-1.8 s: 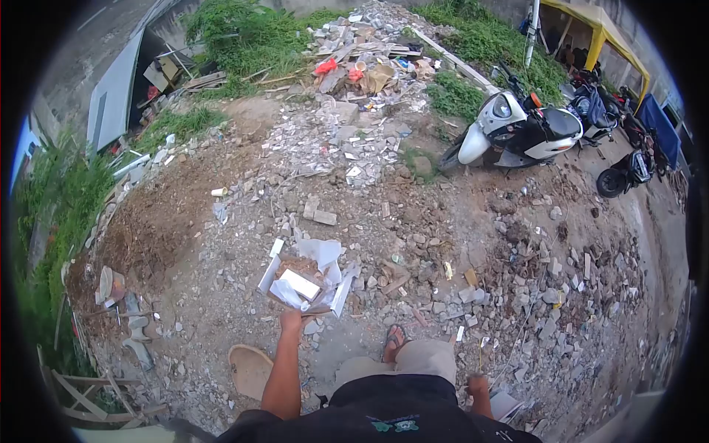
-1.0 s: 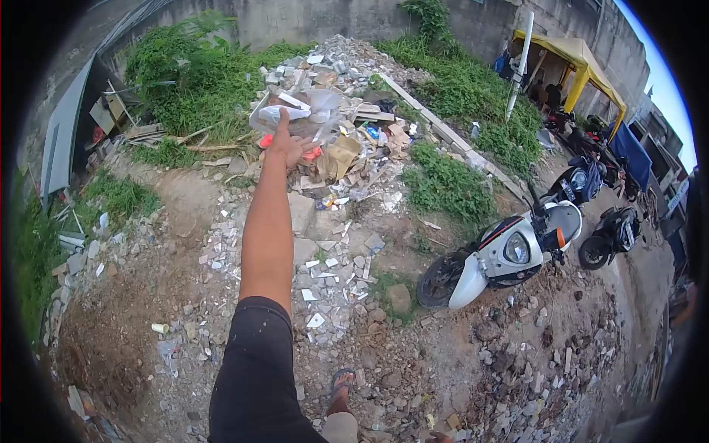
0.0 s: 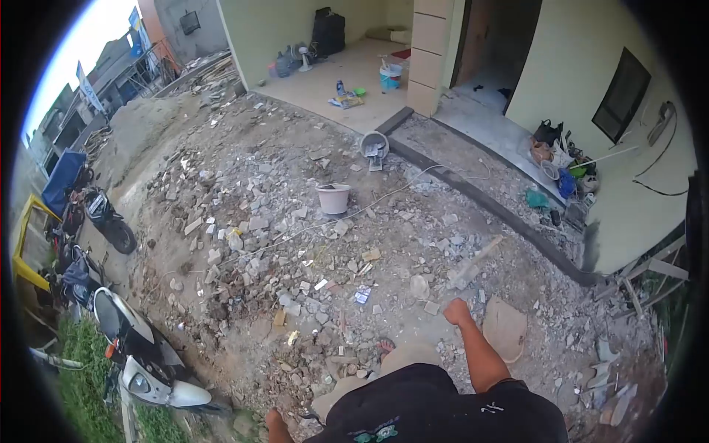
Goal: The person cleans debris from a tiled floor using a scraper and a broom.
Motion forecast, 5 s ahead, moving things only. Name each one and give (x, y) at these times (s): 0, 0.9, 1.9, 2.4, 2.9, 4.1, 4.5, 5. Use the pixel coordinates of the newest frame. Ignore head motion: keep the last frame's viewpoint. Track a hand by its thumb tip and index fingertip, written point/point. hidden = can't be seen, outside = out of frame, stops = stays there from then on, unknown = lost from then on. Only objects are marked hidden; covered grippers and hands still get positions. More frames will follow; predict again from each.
green broom with purple handle: hidden hidden (477, 65) (477, 65) (477, 65) (475, 76) (473, 64) (446, 46)
left hand: (269, 403)/(273, 408) (410, 125)/(422, 136) (432, 135)/(427, 138) (477, 68)/(475, 70) (460, 86)/(461, 89) (453, 76)/(453, 79) (425, 63)/(425, 66) (400, 43)/(399, 45)
right hand: (444, 315)/(449, 316) (450, 172)/(452, 175) (499, 104)/(499, 107) (517, 131)/(519, 130) (500, 76)/(500, 77) (480, 53)/(481, 54) (474, 48)/(475, 50) (435, 33)/(436, 35)

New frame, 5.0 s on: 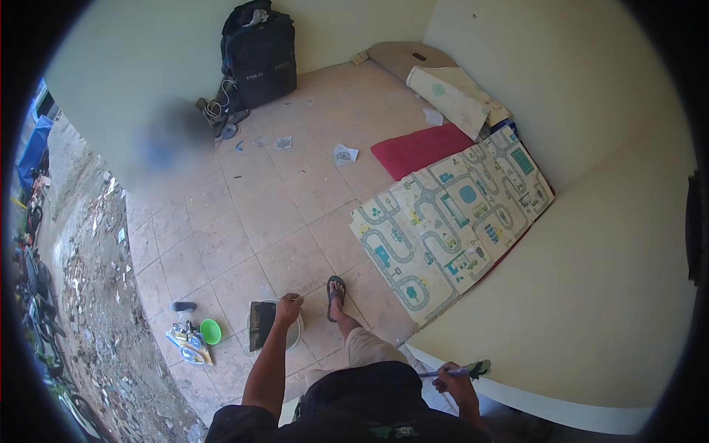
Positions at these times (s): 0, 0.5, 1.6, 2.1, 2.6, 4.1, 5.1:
green broom with purple handle: (454, 372) (388, 178) (423, 111) (396, 94) (404, 85) (334, 51) (313, 85)
white tissue paper: (433, 116) (433, 116) (426, 118) (307, 126) (247, 150) (205, 233) (205, 233)
crumpled white wrapper: (346, 154) (346, 154) (346, 154) (315, 135) (247, 251) stops
left hand: (303, 300)/(300, 300) (243, 251)/(244, 257) (309, 163)/(309, 171) (327, 118)/(326, 126) (339, 123)/(338, 131) (379, 71)/(381, 76) (364, 89)/(366, 93)
right hand: (440, 370)/(439, 374) (404, 170)/(392, 172) (422, 102)/(424, 105) (429, 71)/(429, 75) (411, 66)/(413, 69) (347, 28)/(347, 31) (332, 42)/(332, 46)

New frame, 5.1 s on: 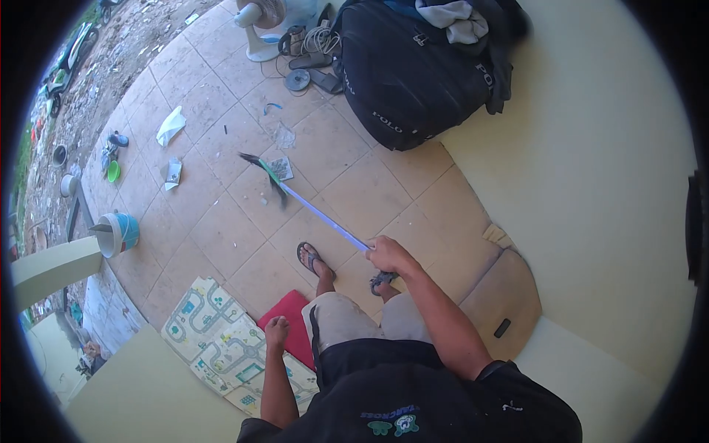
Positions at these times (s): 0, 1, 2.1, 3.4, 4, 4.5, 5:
green broom with purple handle: (315, 210) (298, 196) (187, 190) (213, 82) (179, 78) (140, 88) (243, 142)
small square plastic packet: (281, 168) (281, 168) (158, 153) (140, 152) stops
left hand: (282, 316)/(284, 316) (262, 313)/(266, 313) (253, 341)/(257, 340) (208, 258)/(214, 259) (184, 233)/(191, 233) (188, 214)/(195, 214) (290, 149)/(300, 152)
right hand: (368, 255)/(368, 252) (358, 240)/(357, 231) (222, 199)/(225, 203) (250, 75)/(249, 84) (190, 62)/(190, 64) (169, 31)/(170, 43) (236, 103)/(239, 106)

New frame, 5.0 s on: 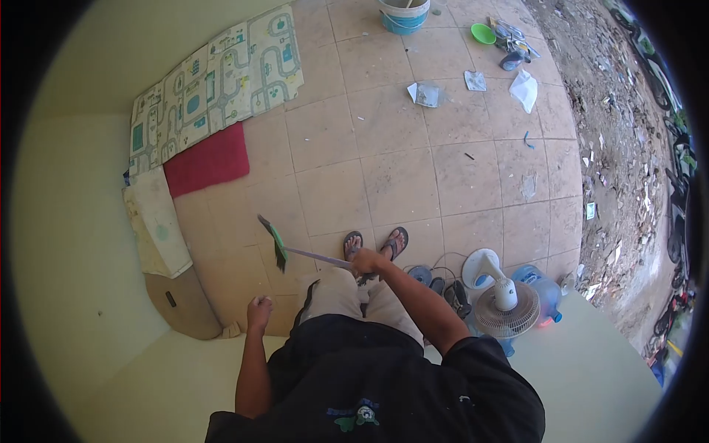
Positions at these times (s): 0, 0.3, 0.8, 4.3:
green broom with purple handle: (314, 256) (439, 207) (423, 224) (289, 74)
left hand: (268, 297)/(269, 297) (280, 308)/(281, 308) (286, 301)/(288, 304) (229, 115)/(232, 120)
right hand: (359, 268)/(362, 264) (510, 240)/(507, 248) (504, 291)/(501, 290) (272, 104)/(278, 108)

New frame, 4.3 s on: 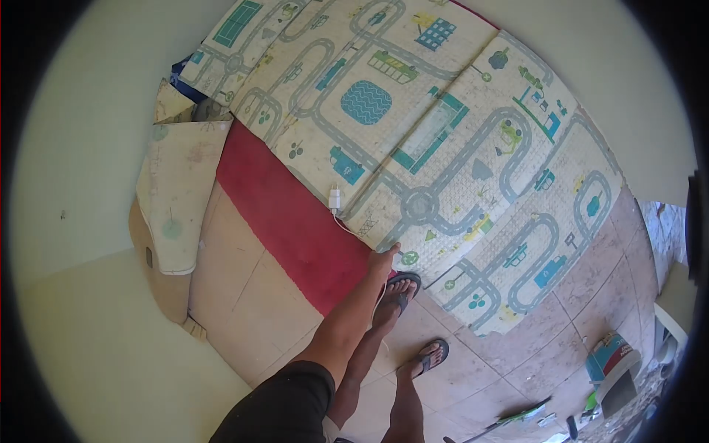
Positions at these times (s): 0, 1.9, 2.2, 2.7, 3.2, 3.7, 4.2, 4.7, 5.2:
green broom with purple handle: (496, 426) hidden outside (597, 426) (572, 403) outside outside (630, 414) outside
road-pattern play mat: (410, 144) hidden (294, 27) (304, 48) stops
crumpled white wrapper: (562, 286) (562, 286) (562, 286) (562, 286) (562, 286) (562, 286) (567, 320) (479, 410) (479, 410)

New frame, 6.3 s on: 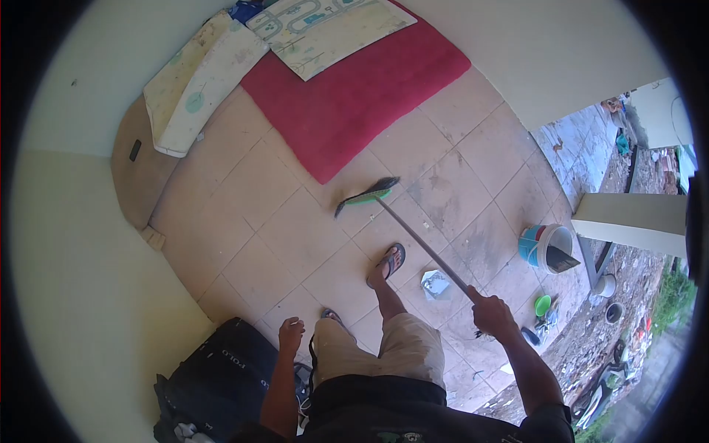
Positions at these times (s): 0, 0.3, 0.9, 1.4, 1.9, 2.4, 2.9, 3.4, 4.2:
green broom with purple handle: (421, 244) (455, 234) (434, 228) (447, 219) (424, 100) (339, 189) (250, 112) (317, 252) (314, 331)
red mattress with dotted underside: (354, 94) (354, 94) (354, 94) (351, 103) (311, 35) (296, 45) (318, 40) stops
left hand: (300, 322)/(298, 320) (291, 350)/(289, 348) (318, 220)/(306, 211) (336, 139)/(331, 132) (265, 3)/(258, 2) (252, 3)/(251, 3) (231, 63)/(237, 50) (180, 128)/(184, 118) (185, 138)/(187, 135)
right hand: (474, 310)/(471, 287) (472, 300)/(477, 281) (437, 302)/(441, 306) (431, 298)/(432, 306) (419, 135)/(426, 130) (319, 258)/(333, 246) (214, 153)/(215, 159) (280, 303)/(287, 303) (281, 366)/(285, 365)

